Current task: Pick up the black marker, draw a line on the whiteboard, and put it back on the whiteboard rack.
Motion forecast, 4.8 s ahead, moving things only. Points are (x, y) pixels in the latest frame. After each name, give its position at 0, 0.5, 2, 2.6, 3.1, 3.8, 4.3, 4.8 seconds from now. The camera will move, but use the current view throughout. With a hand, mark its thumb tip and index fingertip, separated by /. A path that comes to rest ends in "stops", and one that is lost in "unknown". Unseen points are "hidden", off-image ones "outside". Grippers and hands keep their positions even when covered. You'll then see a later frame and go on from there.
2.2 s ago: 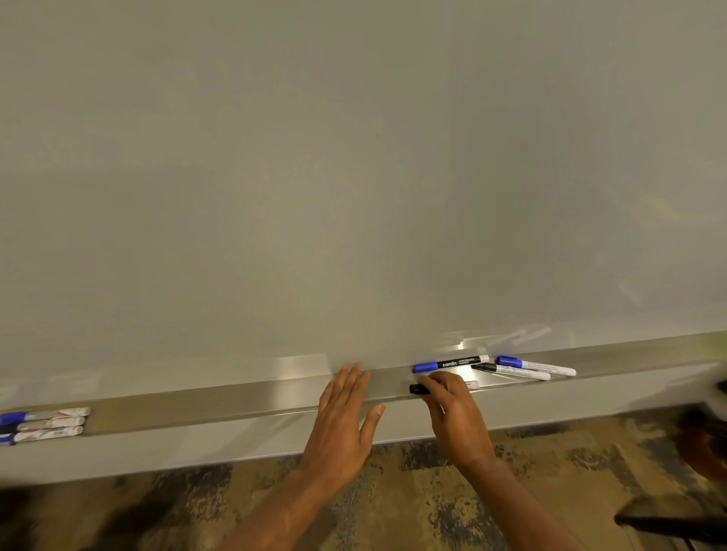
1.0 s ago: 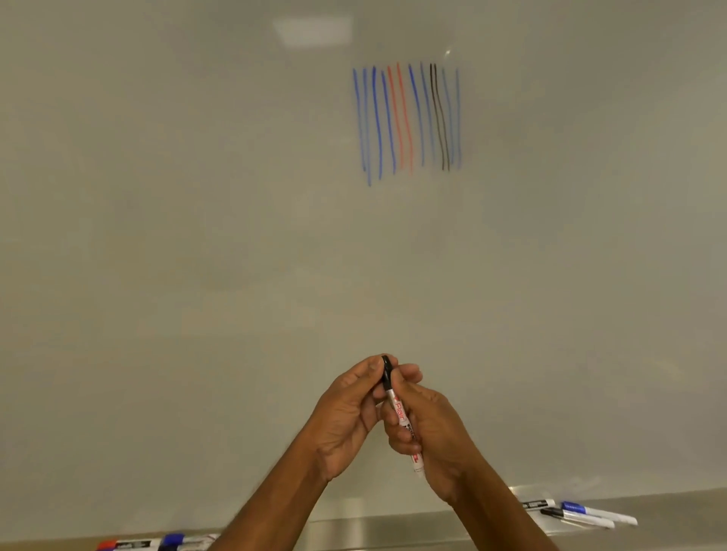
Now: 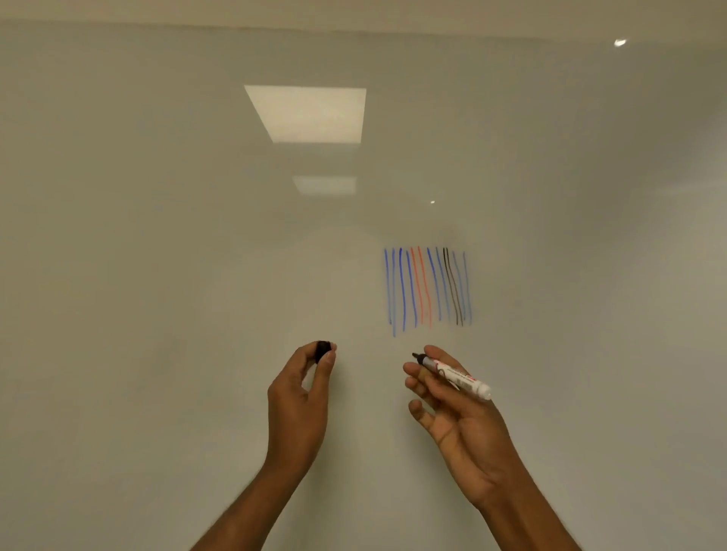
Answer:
black-capped white marker with red print: (453, 376) (427, 326) (393, 274) (399, 355) (406, 366) (359, 413) (318, 473) outside
left hand: (330, 353)/(332, 340) (333, 305)/(334, 292) (344, 296)/(337, 275) (344, 298)/(337, 275) (325, 308)/(330, 296) (316, 381)/(330, 362) (276, 448)/(291, 424) outside
right hand: (432, 377)/(420, 354) (410, 308)/(408, 309) (379, 265)/(384, 254) (383, 337)/(388, 327) (381, 363)/(385, 348) (353, 410)/(338, 388) (317, 480)/(318, 477) outside

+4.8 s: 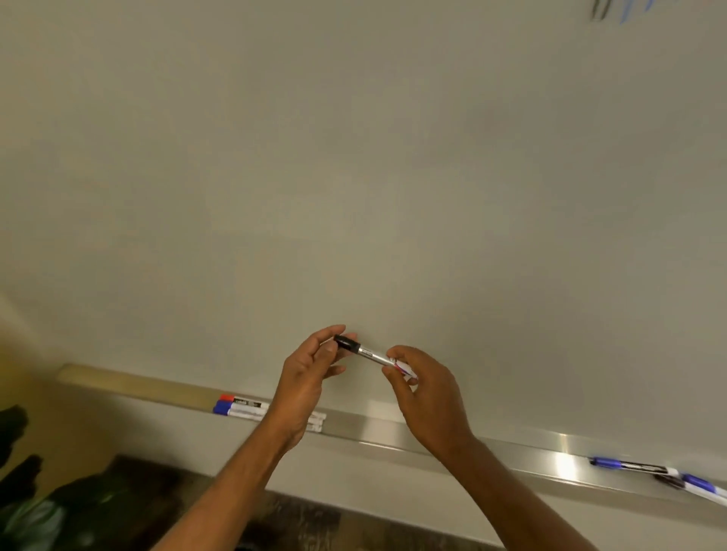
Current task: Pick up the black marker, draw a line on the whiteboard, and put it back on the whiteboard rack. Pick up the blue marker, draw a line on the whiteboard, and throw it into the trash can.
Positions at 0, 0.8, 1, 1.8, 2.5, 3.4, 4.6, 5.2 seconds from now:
black-capped white marker with red print: (376, 358) (356, 432) (354, 436) (351, 438) (347, 437) (347, 437) (347, 437) hidden
blue-capped marker with black label: (634, 466) (634, 466) (634, 466) (634, 466) (634, 466) (611, 472) (532, 393) (536, 341)
left hand: (332, 344)/(343, 330) (321, 451)/(304, 417) (322, 451)/(305, 418) (337, 448)/(318, 417) (464, 458)/(434, 415) (579, 484)/(542, 437) (588, 387)/(594, 382) (588, 292)/(614, 294)
right hand: (388, 367)/(386, 358) (365, 432)/(363, 428) (363, 435)/(361, 429) (369, 440)/(370, 431) (482, 456)/(490, 437) (608, 497)/(609, 467) (602, 399)/(598, 378) (627, 298)/(595, 334)

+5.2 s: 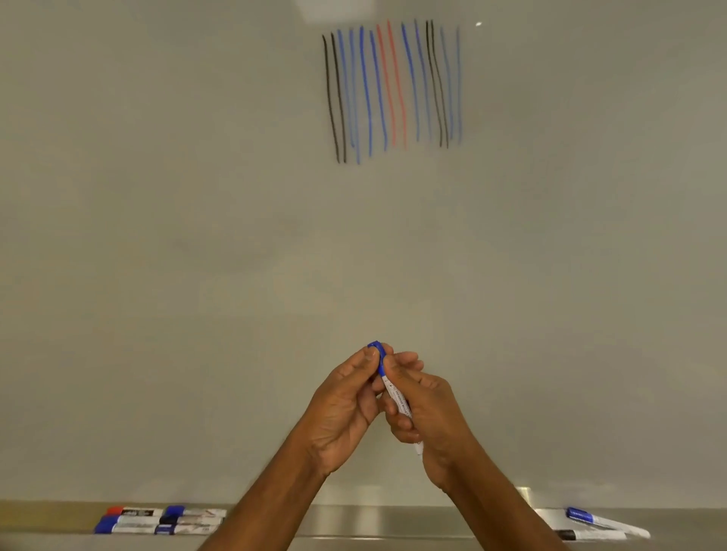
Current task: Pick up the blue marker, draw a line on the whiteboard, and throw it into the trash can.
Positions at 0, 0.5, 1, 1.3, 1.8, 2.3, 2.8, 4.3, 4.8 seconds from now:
blue-capped marker with black label: (396, 395) (369, 366) (432, 219) (408, 197) (359, 119) (360, 131) (357, 134) (333, 260) (325, 285)
left hand: (376, 353)/(397, 351) (287, 287)/(313, 287) (256, 177)/(269, 166) (250, 127)/(228, 77) (267, 119)/(247, 76) (274, 126)/(261, 91) (276, 125)/(259, 89) (254, 191)/(275, 169) (255, 236)/(280, 220)
right hand: (387, 356)/(374, 389) (329, 326)/(312, 342) (383, 196)/(373, 182) (373, 137)/(366, 145) (312, 72)/(323, 50) (316, 100)/(330, 74) (303, 105)/(323, 79) (282, 237)/(284, 207) (277, 265)/(279, 245)

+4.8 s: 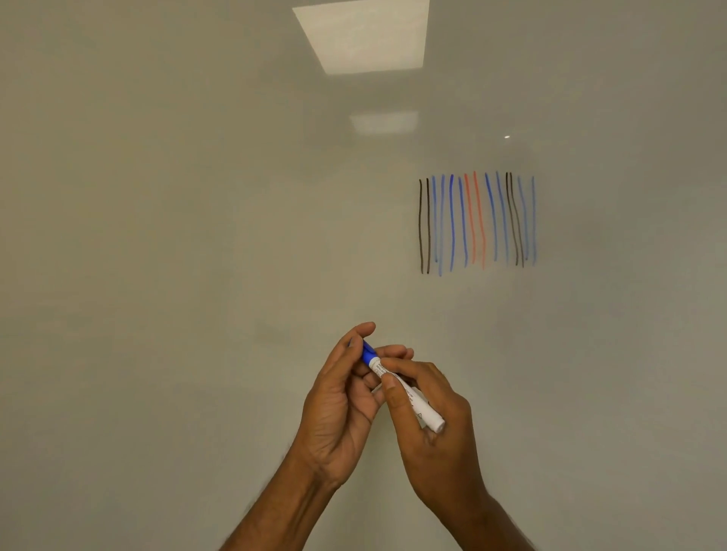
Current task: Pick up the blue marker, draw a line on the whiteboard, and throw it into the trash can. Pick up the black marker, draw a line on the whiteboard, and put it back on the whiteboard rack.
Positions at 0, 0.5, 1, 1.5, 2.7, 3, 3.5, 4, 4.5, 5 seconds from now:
blue-capped marker with black label: (400, 386) (323, 455) outside outside hidden hidden hidden hidden hidden hidden
left hand: (358, 343)/(379, 330) (272, 420)/(303, 405) outside outside outside outside outside outside outside outside
right hand: (391, 379)/(388, 359) (314, 469)/(314, 442) outside outside outside outside outside outside outside outside

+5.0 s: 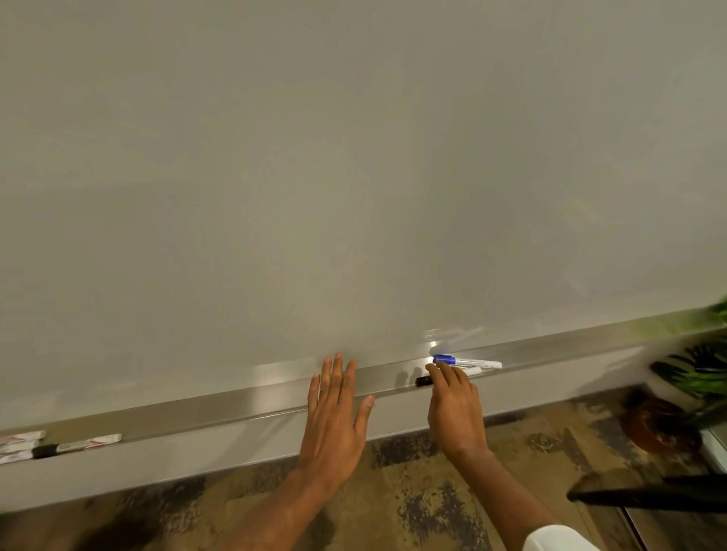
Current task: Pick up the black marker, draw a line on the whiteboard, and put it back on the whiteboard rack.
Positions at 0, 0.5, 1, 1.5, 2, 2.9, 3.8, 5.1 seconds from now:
black-capped marker with black label: (450, 376) (447, 375) (420, 375) (333, 356) (203, 381) outside hidden hidden
left hand: (369, 397)/(350, 358) (375, 390)/(363, 357) (375, 384)/(368, 355) (325, 348)/(325, 324) (150, 307)/(194, 308) outside unknown
right hand: (433, 401)/(431, 370) (434, 389)/(428, 366) (409, 390)/(406, 370) (326, 365)/(315, 344) (174, 331)/(153, 335) outside unknown

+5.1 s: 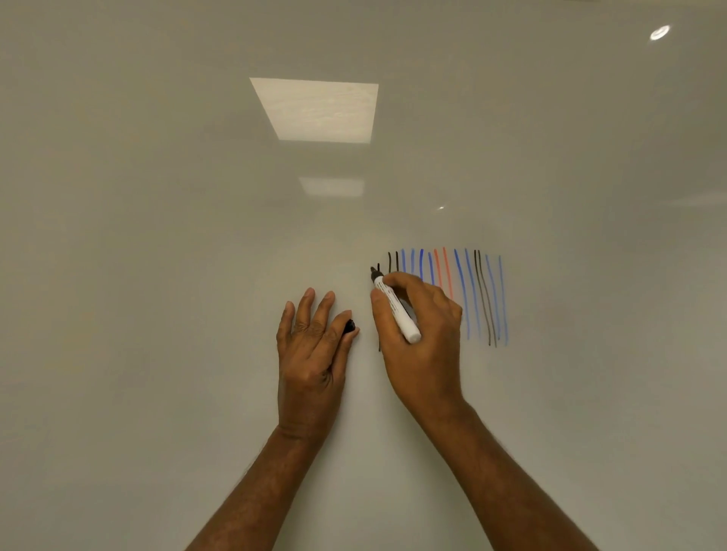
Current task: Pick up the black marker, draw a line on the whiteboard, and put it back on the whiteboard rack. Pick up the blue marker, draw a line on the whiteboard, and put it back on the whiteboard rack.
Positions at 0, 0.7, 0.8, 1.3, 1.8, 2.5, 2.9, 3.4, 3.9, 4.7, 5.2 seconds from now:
black-capped marker with black label: (395, 306) (422, 413) (424, 425) (387, 490) (376, 521) outside outside outside outside outside outside
left hand: (350, 332)/(342, 308) (346, 336)/(335, 309) (340, 343)/(332, 314) (304, 403)/(325, 391) (317, 455)/(337, 437) outside outside outside outside outside outside
right hand: (378, 295)/(383, 280) (393, 401)/(400, 388) (392, 417)/(400, 399) (376, 488)/(360, 451) (364, 508)/(347, 478) outside outside outside outside outside outside

